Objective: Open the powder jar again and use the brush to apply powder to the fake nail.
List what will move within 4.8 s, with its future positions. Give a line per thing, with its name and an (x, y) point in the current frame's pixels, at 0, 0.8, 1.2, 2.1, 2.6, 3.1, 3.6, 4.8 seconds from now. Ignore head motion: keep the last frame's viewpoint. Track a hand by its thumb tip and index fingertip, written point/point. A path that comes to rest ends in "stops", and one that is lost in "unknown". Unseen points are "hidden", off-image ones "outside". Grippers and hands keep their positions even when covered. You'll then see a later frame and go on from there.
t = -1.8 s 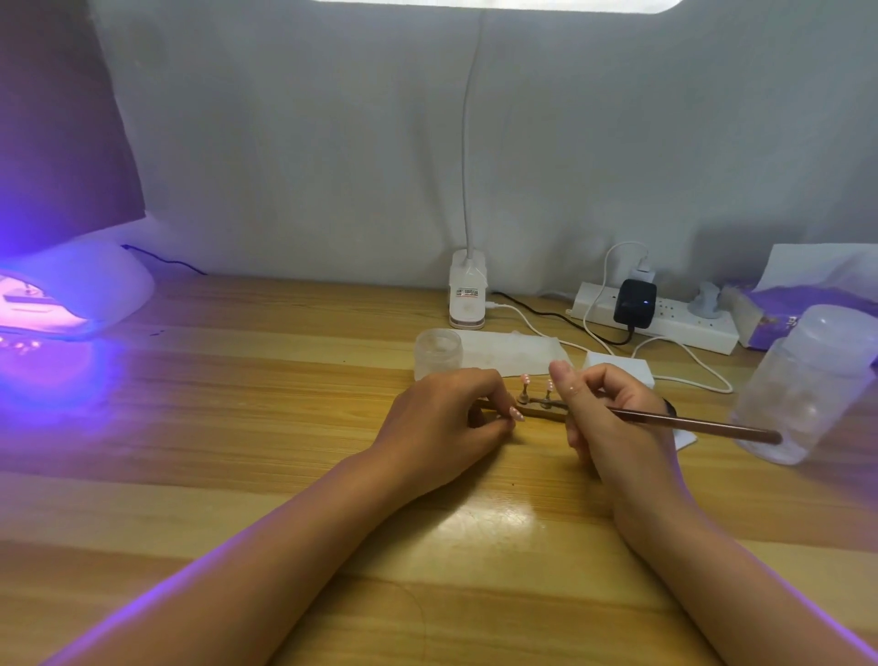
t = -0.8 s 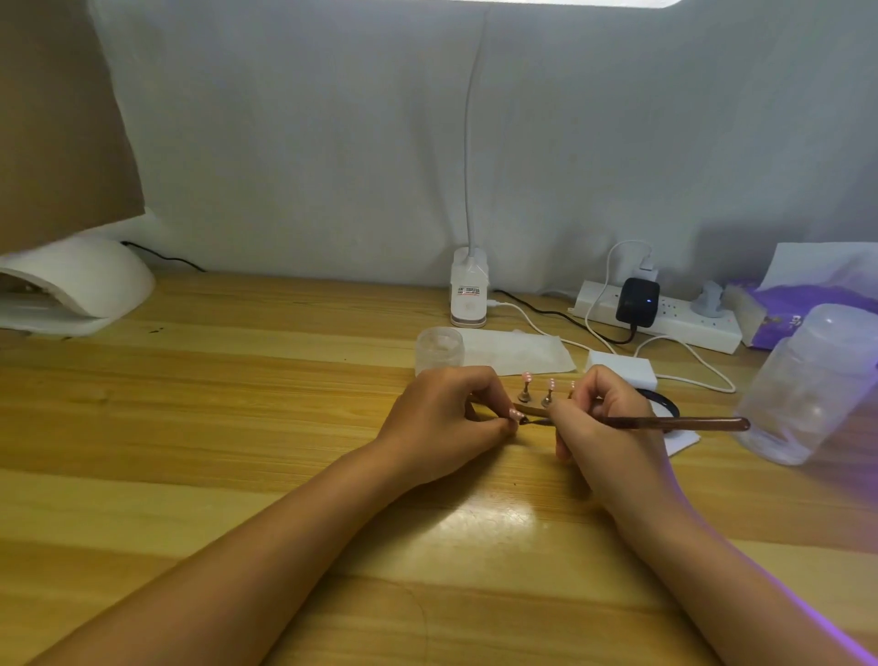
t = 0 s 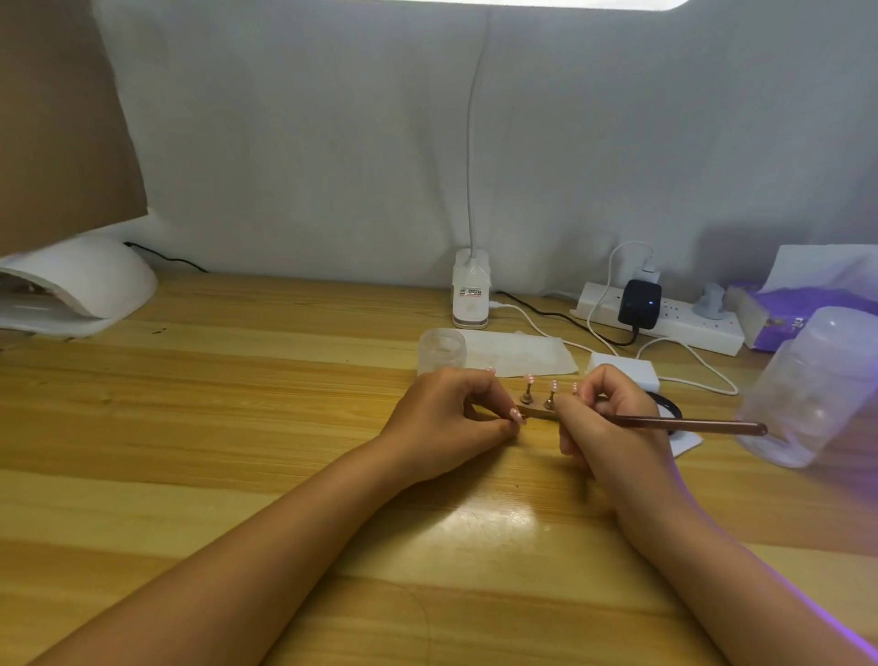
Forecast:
rose-gold nail brush: (656, 423) (642, 423) (652, 421) (641, 423) (634, 429) (641, 427) (641, 419) (639, 432)
right hand: (549, 388)/(568, 405) (545, 401)/(563, 411) (556, 369)/(549, 395) (540, 408)/(557, 412) (533, 399)/(550, 408) (538, 393)/(556, 404) (540, 406)/(560, 411) (537, 397)/(550, 403)

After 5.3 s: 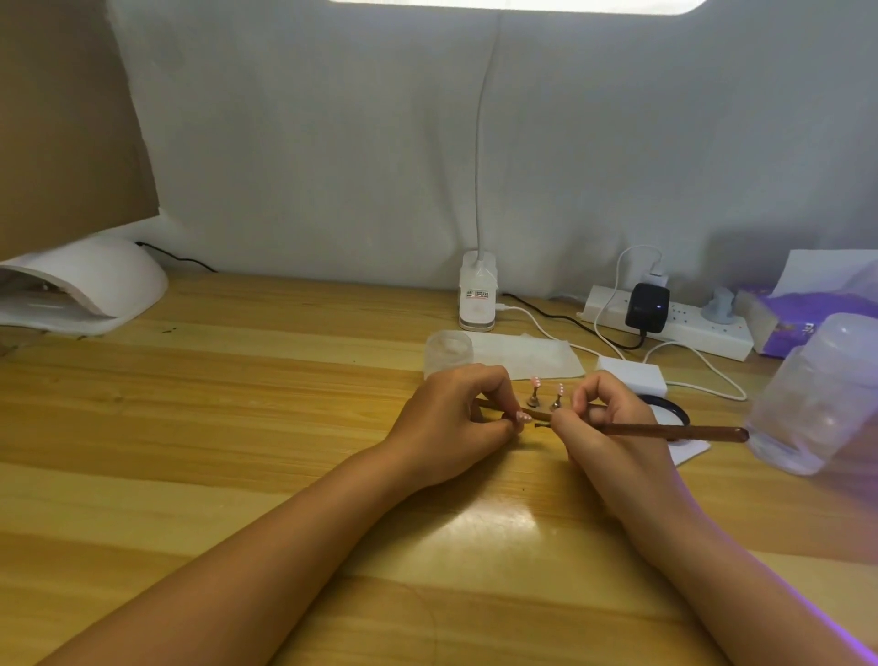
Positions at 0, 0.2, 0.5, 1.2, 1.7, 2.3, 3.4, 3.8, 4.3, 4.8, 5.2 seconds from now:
rose-gold nail brush: (642, 431) (644, 437) (642, 436) (650, 424) (632, 439) (582, 441) (577, 444) (571, 447) (571, 438) (611, 428) (575, 436)
pink fake nail on metal holder: (521, 416) (521, 414) (522, 417) (528, 418) (528, 389) (533, 392) (539, 404) (534, 407) (519, 394) stops
left hand: (522, 422)/(520, 419) (520, 422)/(518, 418) (517, 427)/(518, 422) (521, 421)/(522, 421) (521, 402)/(528, 392) (527, 411)/(533, 398) (510, 412)/(501, 359) (524, 429)/(516, 371) (521, 417)/(507, 363) (507, 389)/(481, 345) (473, 375)/(435, 334)
right hand: (548, 411)/(562, 414) (542, 397)/(558, 408) (546, 412)/(560, 415) (555, 409)/(568, 410) (559, 377)/(566, 366) (524, 409)/(546, 357) (531, 413)/(543, 362) (526, 417)/(536, 363) (524, 409)/(539, 357) (574, 377)/(579, 362) (537, 406)/(527, 373)

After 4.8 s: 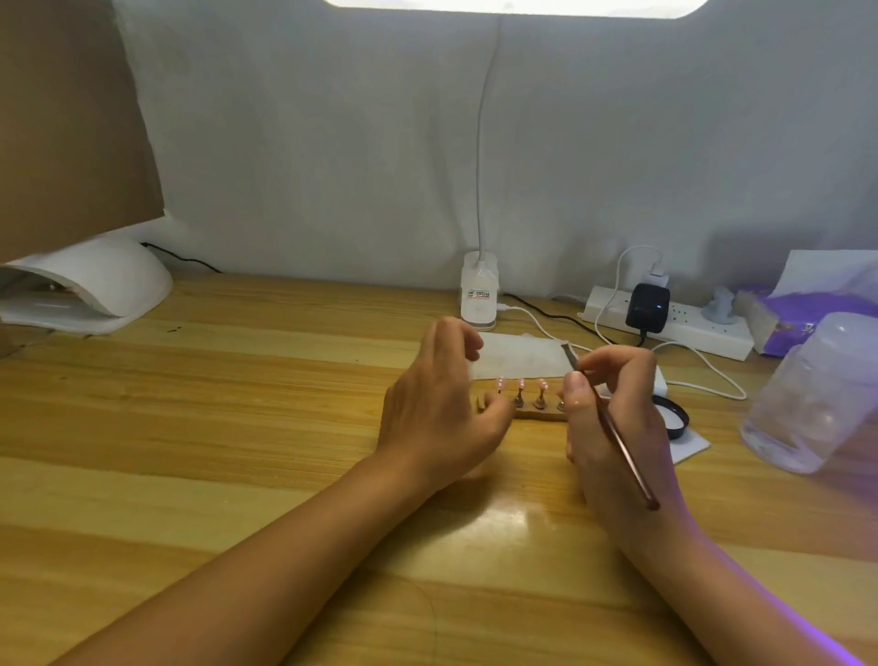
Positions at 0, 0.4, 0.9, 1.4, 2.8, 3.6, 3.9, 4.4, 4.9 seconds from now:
rose-gold nail brush: (610, 426) (575, 434) (574, 439) (569, 430) (653, 418) (593, 433) (591, 437) (593, 436) (610, 427)
small frosted powder jar: (452, 355) (455, 361) (499, 367) (513, 382) (430, 347) stops
pink fake nail on metal holder: (542, 395) (542, 395) (542, 395) (542, 395) (542, 395) (539, 404) (535, 411) (530, 407) (534, 416)
left hand: (508, 389)/(481, 345) (474, 374)/(437, 333) (516, 396)/(479, 341) (527, 412)/(492, 350) (516, 411)/(501, 358) (514, 420)/(507, 372) (501, 391)/(487, 355) (541, 411)/(523, 407) (541, 420)/(528, 417)
right hand: (574, 375)/(579, 361) (537, 404)/(527, 372) (531, 407)/(535, 390) (527, 406)/(533, 398) (601, 354)/(577, 357) (543, 405)/(546, 378) (538, 404)/(542, 378) (532, 408)/(541, 378) (558, 372)/(548, 366)

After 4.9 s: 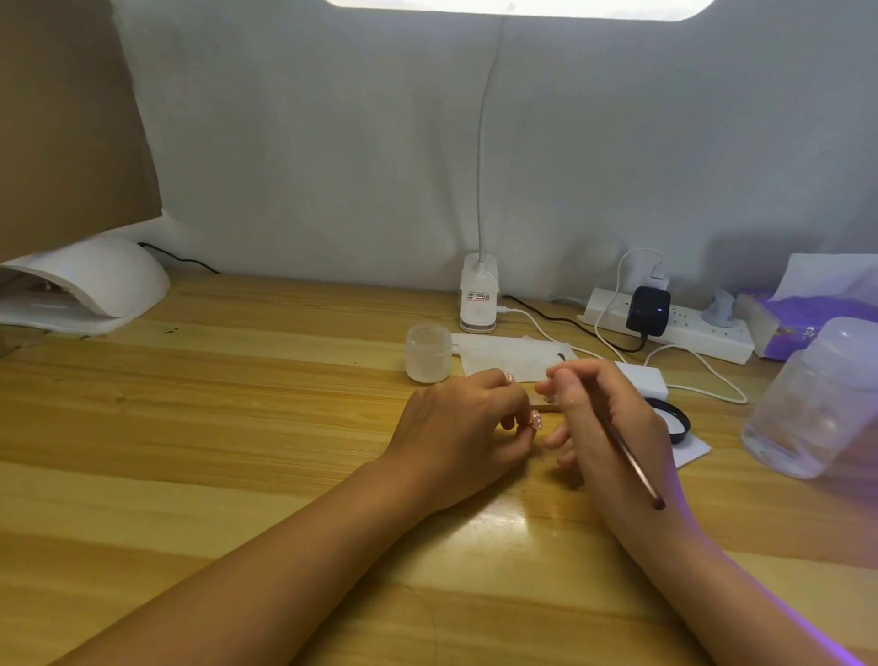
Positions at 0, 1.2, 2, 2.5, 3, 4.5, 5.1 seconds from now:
rose-gold nail brush: (612, 433) (658, 420) (662, 425) (657, 432) (667, 426) (675, 433) (656, 434)
left hand: (543, 424)/(529, 421) (531, 433)/(531, 427) stops
right hand: (559, 376)/(549, 370) (556, 409)/(574, 419) (565, 375)/(567, 383) (559, 402)/(572, 415) (567, 402)/(583, 412) (565, 401)/(577, 413) (550, 402)/(561, 415)

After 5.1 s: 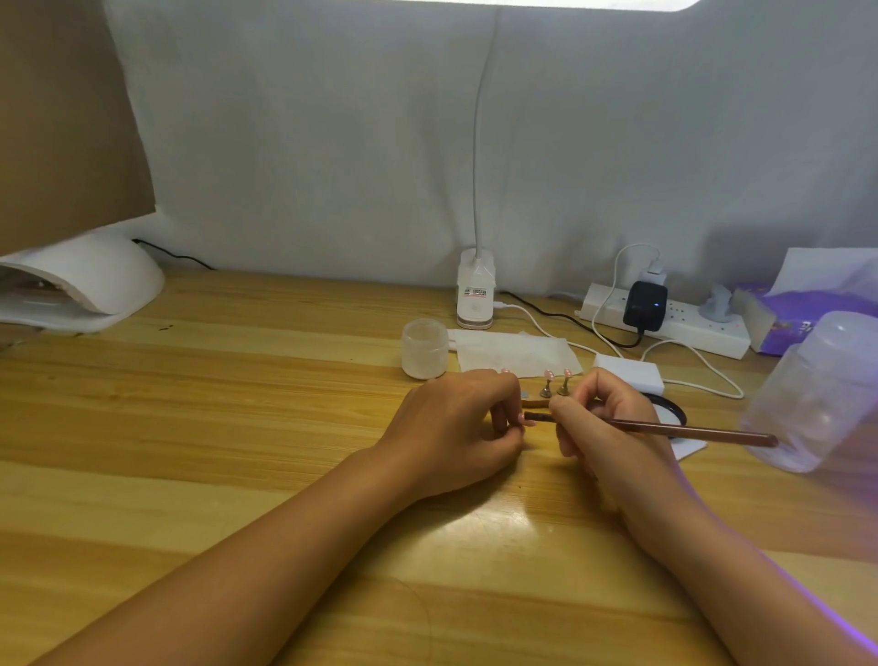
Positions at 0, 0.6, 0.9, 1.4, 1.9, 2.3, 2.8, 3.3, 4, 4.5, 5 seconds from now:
right hand: (545, 397)/(557, 410) (547, 394)/(563, 410) (546, 407)/(563, 414) (541, 402)/(557, 414) (535, 400)/(552, 413) (559, 390)/(576, 404) (553, 389)/(562, 410) (541, 411)/(558, 423) (544, 412)/(561, 420) (538, 405)/(557, 416) (548, 391)/(565, 409)

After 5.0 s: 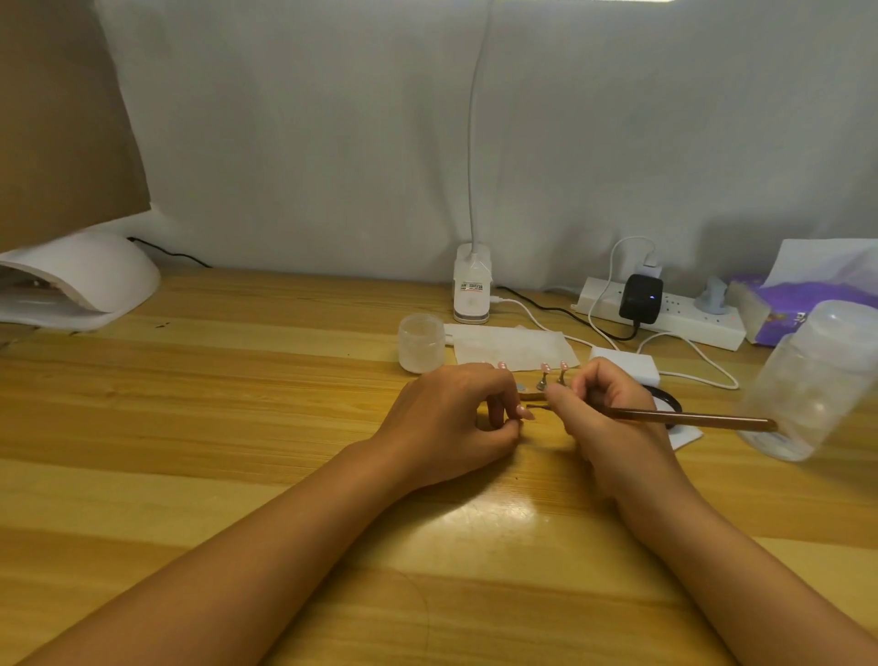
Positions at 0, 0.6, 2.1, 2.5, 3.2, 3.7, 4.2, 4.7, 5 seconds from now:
rose-gold nail brush: (654, 416) (643, 420) (649, 421) (647, 414) (644, 406) (667, 407) (619, 412) (571, 427) (573, 428)
pink fake nail on metal holder: (525, 412) (527, 413) (525, 411) (525, 410) (521, 418) (529, 410) (526, 394) stops
left hand: (524, 422)/(522, 415) (523, 422)/(522, 417) (520, 419)/(529, 414) (521, 419)/(526, 415) (523, 427)/(520, 417) (528, 416)/(525, 412) (521, 398)/(527, 395) (516, 397)/(522, 389) (522, 394)/(529, 381)
right hand: (544, 383)/(561, 401) (541, 403)/(560, 408) (541, 382)/(557, 398) (541, 404)/(560, 413) (543, 376)/(561, 400) (569, 372)/(579, 394) (568, 357)/(565, 354) (513, 404)/(528, 360) (520, 400)/(535, 364)

